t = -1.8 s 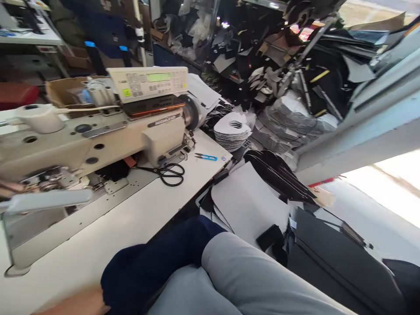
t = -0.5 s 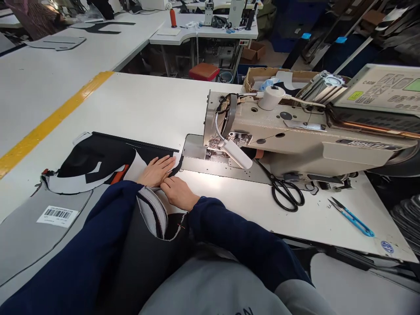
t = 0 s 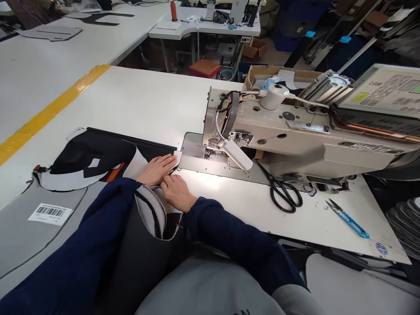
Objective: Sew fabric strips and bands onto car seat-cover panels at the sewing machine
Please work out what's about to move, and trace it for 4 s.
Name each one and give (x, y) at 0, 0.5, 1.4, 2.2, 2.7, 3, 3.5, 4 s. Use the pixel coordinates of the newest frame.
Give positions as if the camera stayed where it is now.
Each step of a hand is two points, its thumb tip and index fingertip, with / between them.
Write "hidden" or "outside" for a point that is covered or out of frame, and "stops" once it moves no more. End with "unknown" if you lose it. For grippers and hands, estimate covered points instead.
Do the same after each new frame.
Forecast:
black and grey seat cover with orange piping: (98, 208) (112, 202) (133, 186) (134, 189) (134, 185) (137, 182) (140, 180) (140, 178)
left hand: (170, 169)/(177, 162) (181, 168)/(189, 160) (199, 167)/(207, 161) (194, 166)/(197, 166) (197, 165)/(200, 165) (194, 163)/(199, 167) (202, 162)/(202, 165) (200, 164)/(203, 167)
right hand: (164, 185)/(164, 185) (177, 185)/(176, 184) (194, 179)/(191, 182) (192, 178)/(190, 178) (203, 174)/(197, 172) (201, 174)/(197, 175) (203, 176)/(199, 172) (202, 178)/(197, 178)

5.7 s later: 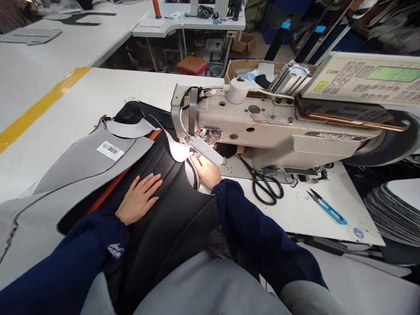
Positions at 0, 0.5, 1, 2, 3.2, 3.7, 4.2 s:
black and grey seat cover with orange piping: (125, 188) (87, 158) (106, 156) (118, 167) (118, 164) (107, 154) (108, 149)
left hand: (157, 194)/(163, 181) (162, 165)/(160, 167) (176, 174)/(173, 178) (181, 157)/(187, 157) (157, 174)/(149, 161) (133, 146)/(136, 148) (176, 163)/(176, 161)
right hand: (196, 168)/(190, 157) (130, 234)/(126, 214) (171, 174)/(168, 167) (192, 177)/(184, 174) unknown

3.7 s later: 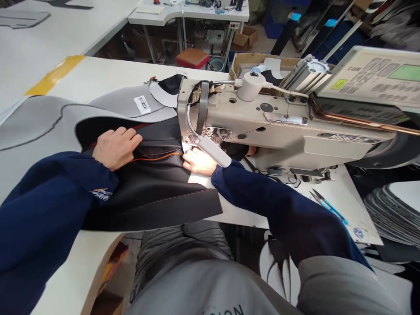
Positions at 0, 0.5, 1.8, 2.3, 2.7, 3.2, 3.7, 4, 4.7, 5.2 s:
black and grey seat cover with orange piping: (105, 153) (106, 147) (110, 145) (110, 146) (109, 143) (110, 148) (109, 152) (107, 151) (111, 152) (106, 155)
left hand: (133, 144)/(135, 147) (177, 161)/(177, 160) (190, 156)/(189, 161) (187, 155)/(186, 159) (183, 157)/(190, 155) (185, 155)/(188, 157) (176, 151)/(187, 150) (179, 143)/(184, 145) (172, 149)/(178, 150) (175, 157)/(180, 159)

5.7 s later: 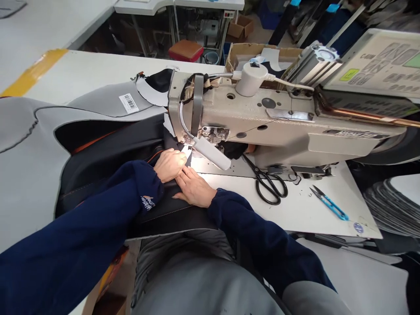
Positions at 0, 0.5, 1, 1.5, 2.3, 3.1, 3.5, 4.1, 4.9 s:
black and grey seat cover with orange piping: (92, 157) (98, 160) (98, 156) (93, 154) (96, 146) (96, 144) (95, 145) (97, 143) (99, 144)
left hand: (182, 164)/(181, 165) (185, 163)/(186, 162) (177, 162)/(183, 156) (177, 175)/(179, 176) (182, 163)/(183, 163) (185, 166)/(184, 168) (184, 164)/(186, 163) (178, 162)/(179, 166) (186, 161)/(185, 163)
right hand: (172, 198)/(173, 175) (166, 242)/(163, 199) (172, 228)/(158, 216) (168, 218)/(157, 210) unknown

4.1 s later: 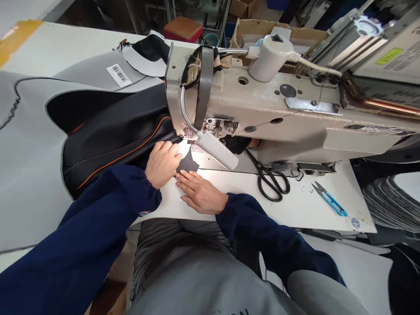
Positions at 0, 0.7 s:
left hand: (177, 157)/(177, 161) (185, 156)/(183, 158)
right hand: (183, 198)/(176, 183) (167, 194)/(168, 174)

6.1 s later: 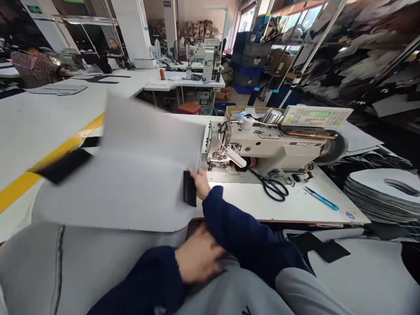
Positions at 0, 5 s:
grey panel with black tabs: (128, 171) (176, 175)
left hand: (219, 273)/(228, 252) (199, 178)/(200, 170)

